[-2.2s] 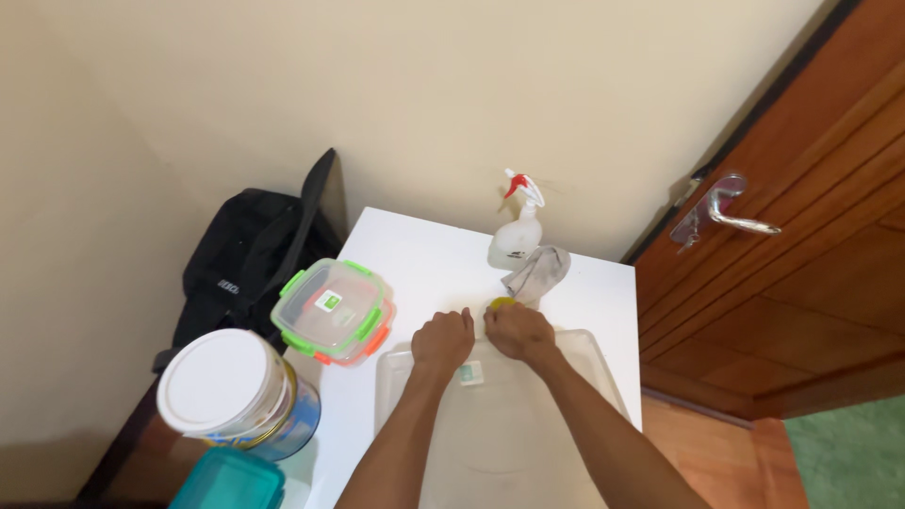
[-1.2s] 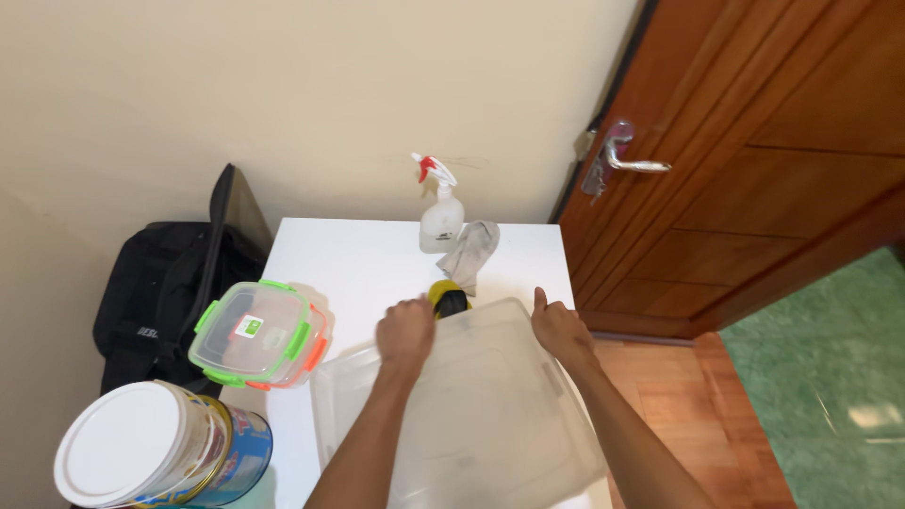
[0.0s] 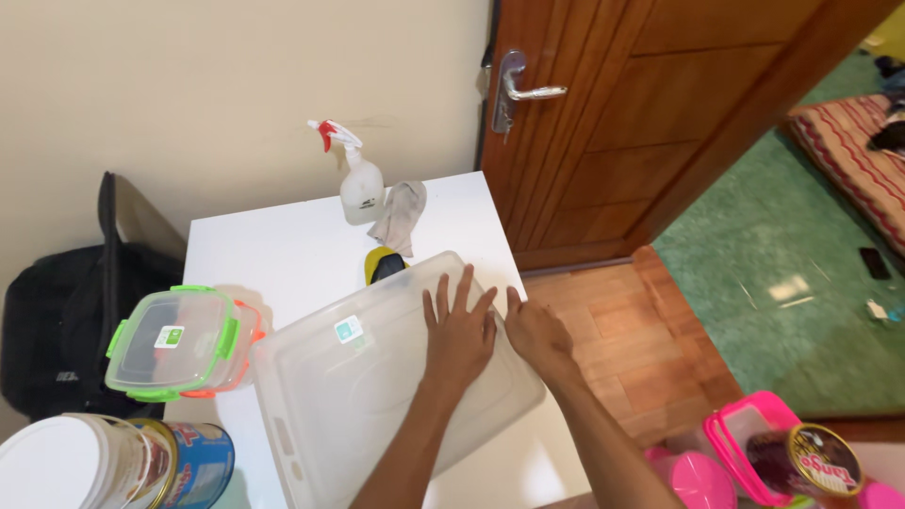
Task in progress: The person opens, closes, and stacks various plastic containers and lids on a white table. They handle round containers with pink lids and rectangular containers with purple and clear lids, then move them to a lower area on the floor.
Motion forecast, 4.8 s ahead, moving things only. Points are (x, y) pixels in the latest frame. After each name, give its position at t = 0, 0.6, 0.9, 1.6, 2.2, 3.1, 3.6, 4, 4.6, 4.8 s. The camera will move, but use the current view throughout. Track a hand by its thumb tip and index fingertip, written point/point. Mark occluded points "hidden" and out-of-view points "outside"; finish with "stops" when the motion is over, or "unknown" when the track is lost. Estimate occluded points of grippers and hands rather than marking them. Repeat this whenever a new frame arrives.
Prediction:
large clear rectangular lid: (396, 379) (395, 407) (386, 413) (394, 426) (409, 436) (411, 396) (382, 314) (164, 132) (187, 159) (195, 172)
large clear rectangular container: (399, 392) (399, 392) (399, 392) (399, 392) (399, 392) (420, 399) (396, 316) (205, 162) (214, 186) (219, 200)
left hand: (490, 319)/(491, 292) (492, 349)/(486, 318) (464, 405)/(452, 373) (332, 448)/(283, 432) (329, 427)/(280, 405) (283, 462)/(330, 450) (219, 380)/(272, 353) outside/(72, 190) (69, 206)/(139, 226) (87, 212)/(153, 237)
right hand: (512, 290)/(519, 318) (515, 338)/(525, 344) (470, 381)/(472, 354) (356, 477)/(356, 414) (414, 407)/(415, 364) (505, 327)/(499, 339) (530, 274)/(530, 271) (366, 128)/(350, 147) (307, 152)/(316, 167) (308, 161)/(316, 179)

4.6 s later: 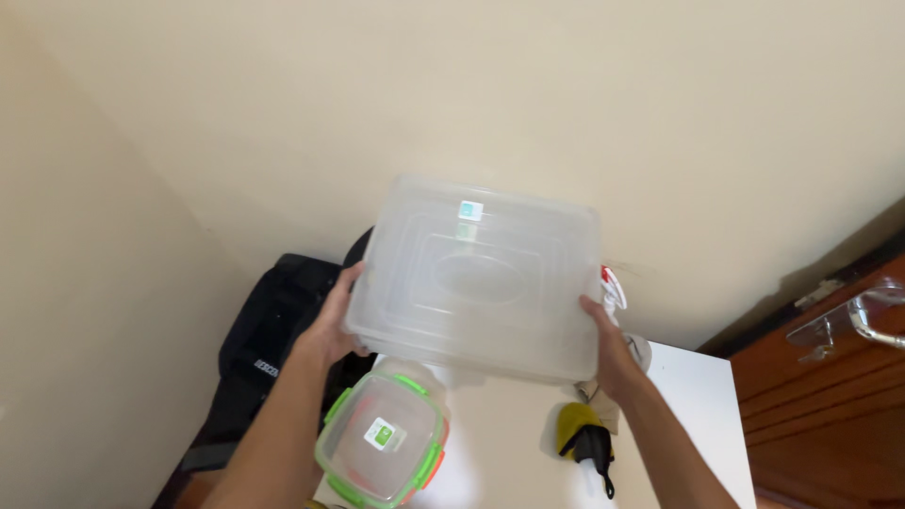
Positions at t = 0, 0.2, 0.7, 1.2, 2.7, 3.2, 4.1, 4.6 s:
large clear rectangular lid: (478, 274) (472, 282) (472, 283) (463, 276) (485, 302) stops
large clear rectangular container: (477, 293) (470, 301) (470, 302) (461, 296) (478, 325) stops
yellow and black cleaning pad: (584, 434) (584, 434) (584, 434) (584, 434) (625, 461) (616, 453) outside outside
grey cloth: (632, 356) (632, 356) (632, 356) (632, 356) (704, 472) (642, 371) stops
left hand: (360, 263)/(390, 286) (365, 265)/(392, 294) (368, 276)/(395, 305) (355, 281)/(382, 308) (608, 479)/(619, 461) outside/(586, 492) outside outside
right hand: (582, 299)/(569, 301) (574, 303)/(560, 309) (563, 304)/(552, 316) (550, 290)/(550, 306) (656, 449)/(668, 454) (607, 469)/(621, 435) outside outside

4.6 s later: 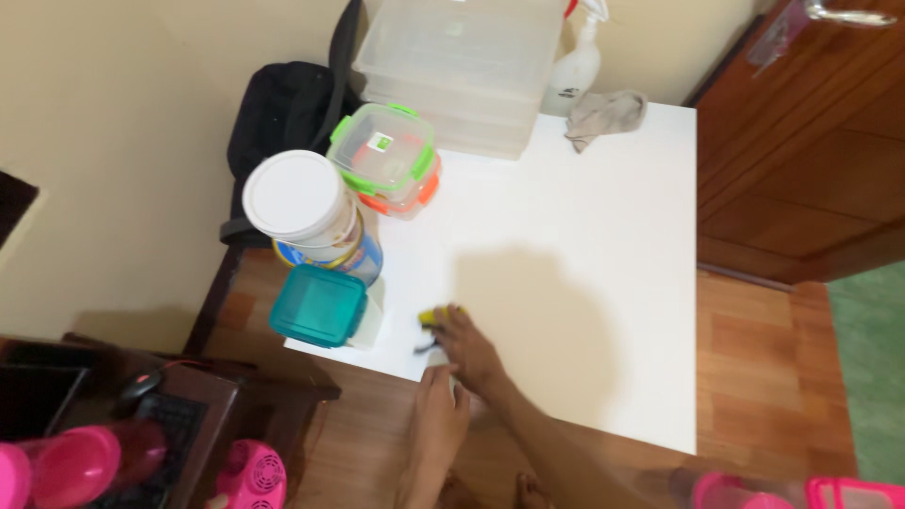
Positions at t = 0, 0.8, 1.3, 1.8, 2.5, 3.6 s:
yellow and black cleaning pad: (438, 322) (637, 379) (611, 260) (605, 150) (531, 170) (663, 208)
left hand: (457, 383)/(455, 366) (551, 382)/(546, 363) (565, 314)/(564, 292) (569, 251)/(571, 235) (521, 216)/(518, 202) (833, 242)/(855, 203)
right hand: (446, 351)/(439, 332) (621, 398)/(633, 377) (599, 275)/(607, 255) (601, 165)/(604, 150) (546, 164)/(548, 160) outside

